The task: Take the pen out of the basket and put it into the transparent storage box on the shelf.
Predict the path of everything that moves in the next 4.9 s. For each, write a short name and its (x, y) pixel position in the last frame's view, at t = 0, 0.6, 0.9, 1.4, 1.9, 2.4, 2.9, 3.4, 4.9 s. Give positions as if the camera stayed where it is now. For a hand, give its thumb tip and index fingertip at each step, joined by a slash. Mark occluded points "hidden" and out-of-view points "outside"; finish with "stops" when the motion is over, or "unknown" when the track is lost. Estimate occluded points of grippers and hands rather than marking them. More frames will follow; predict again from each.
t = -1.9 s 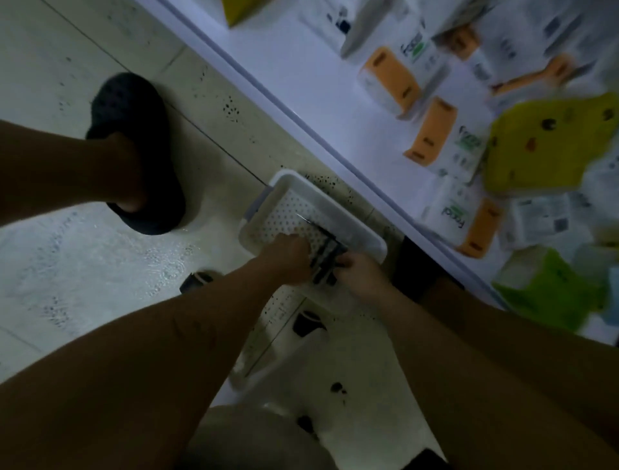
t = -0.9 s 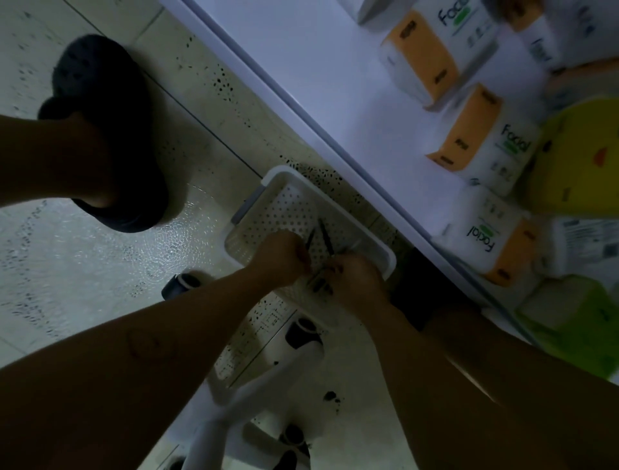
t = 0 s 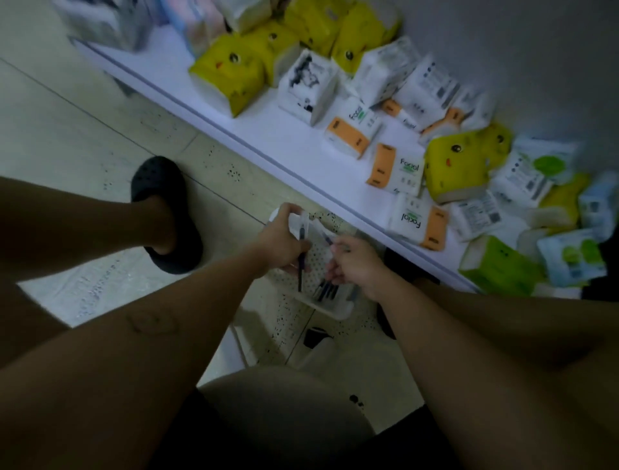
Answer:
black pen with clear cap: (301, 260) (339, 206) (451, 159) hidden hidden hidden hidden hidden hidden
black pen with clear cap: (334, 248) (385, 188) (519, 159) hidden hidden hidden hidden hidden hidden
left hand: (311, 242)/(306, 216) (368, 169)/(364, 146) (503, 93)/(518, 49) unknown
right hand: (333, 249)/(328, 241) (387, 169)/(371, 176) (544, 100)/(500, 120) unknown

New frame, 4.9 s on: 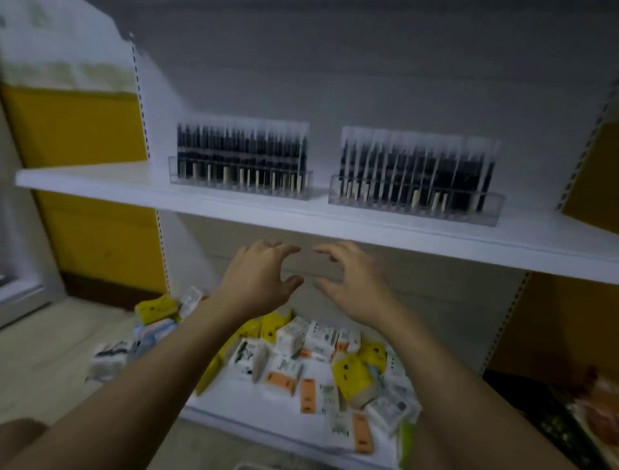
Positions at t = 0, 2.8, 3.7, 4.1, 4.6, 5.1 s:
black pen with clear cap: hidden outside outside (253, 429) (286, 378) (356, 287)
black pen with clear cap: hidden outside outside (290, 443) (313, 385) (392, 295)
left hand: (306, 274)/(301, 240) outside (253, 469)/(262, 457) (258, 416)/(260, 431) (295, 356)/(291, 343) (377, 256)/(380, 235)
right hand: (311, 275)/(310, 244) outside outside/(265, 461) (281, 413)/(276, 412) (300, 355)/(303, 341) (389, 267)/(397, 244)

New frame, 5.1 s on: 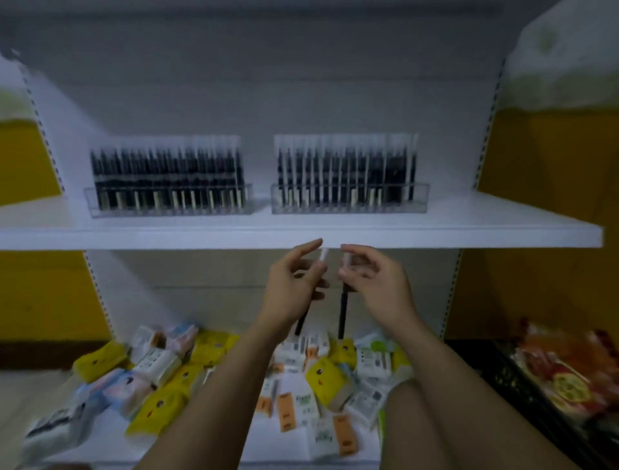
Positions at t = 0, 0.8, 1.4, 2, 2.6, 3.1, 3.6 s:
black pen with clear cap: (309, 296) (427, 147) (414, 144) (410, 164) hidden hidden hidden
black pen with clear cap: (344, 296) (460, 151) (430, 148) (420, 163) (421, 164) hidden hidden
left hand: (324, 261)/(324, 240) (441, 116)/(444, 99) (423, 117)/(422, 104) (423, 128)/(418, 125) (416, 139)/(412, 121) (318, 213)/(313, 189) (259, 360)/(254, 335)
right hand: (338, 269)/(341, 246) (460, 124)/(472, 104) (432, 127)/(440, 110) (432, 129)/(421, 122) (422, 140)/(422, 116) (328, 207)/(324, 174) (267, 366)/(266, 345)

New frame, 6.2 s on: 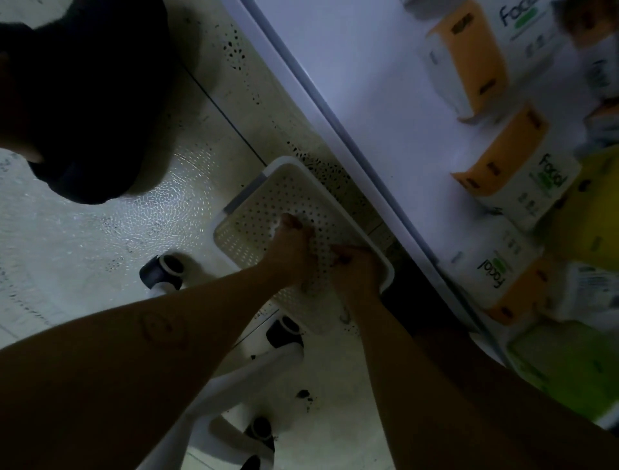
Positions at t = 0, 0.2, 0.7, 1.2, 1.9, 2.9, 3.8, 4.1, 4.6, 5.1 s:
black pen with clear cap: (308, 257) (307, 251) (304, 260) (251, 258) hidden hidden hidden hidden hidden hidden
black pen with clear cap: (339, 271) (338, 271) (341, 283) (316, 282) hidden hidden hidden hidden hidden hidden
left hand: (311, 249)/(311, 231) (315, 249)/(312, 223) (314, 229)/(308, 202) (292, 205)/(307, 186) unknown
right hand: (336, 261)/(331, 251) (336, 258)/(333, 249) (338, 264)/(331, 253) (309, 259)/(307, 250) unknown

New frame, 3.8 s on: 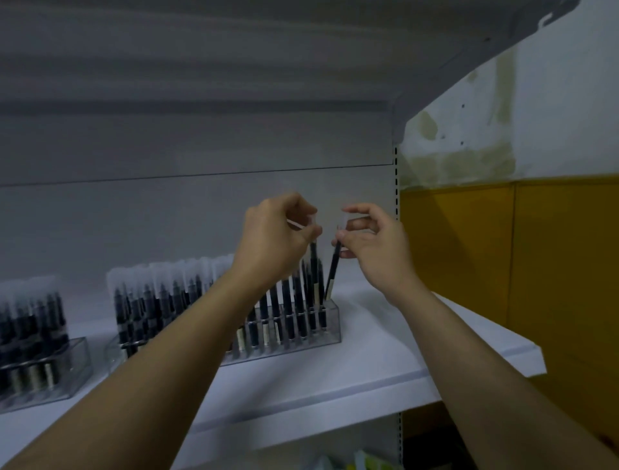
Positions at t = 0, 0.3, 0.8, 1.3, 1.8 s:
black pen with clear cap: (314, 262) (310, 263) (311, 282) (307, 291) (311, 295)
black pen with clear cap: (335, 260) (325, 280) (323, 281) (322, 291) (321, 292)
left hand: (320, 223)/(314, 214) (312, 222)/(307, 213) (317, 238)/(312, 229) (311, 238)/(300, 227) (310, 261)/(308, 237)
right hand: (338, 231)/(341, 211) (329, 258)/(322, 231) (328, 241)/(316, 232) (326, 261)/(314, 240) (321, 272)/(311, 237)

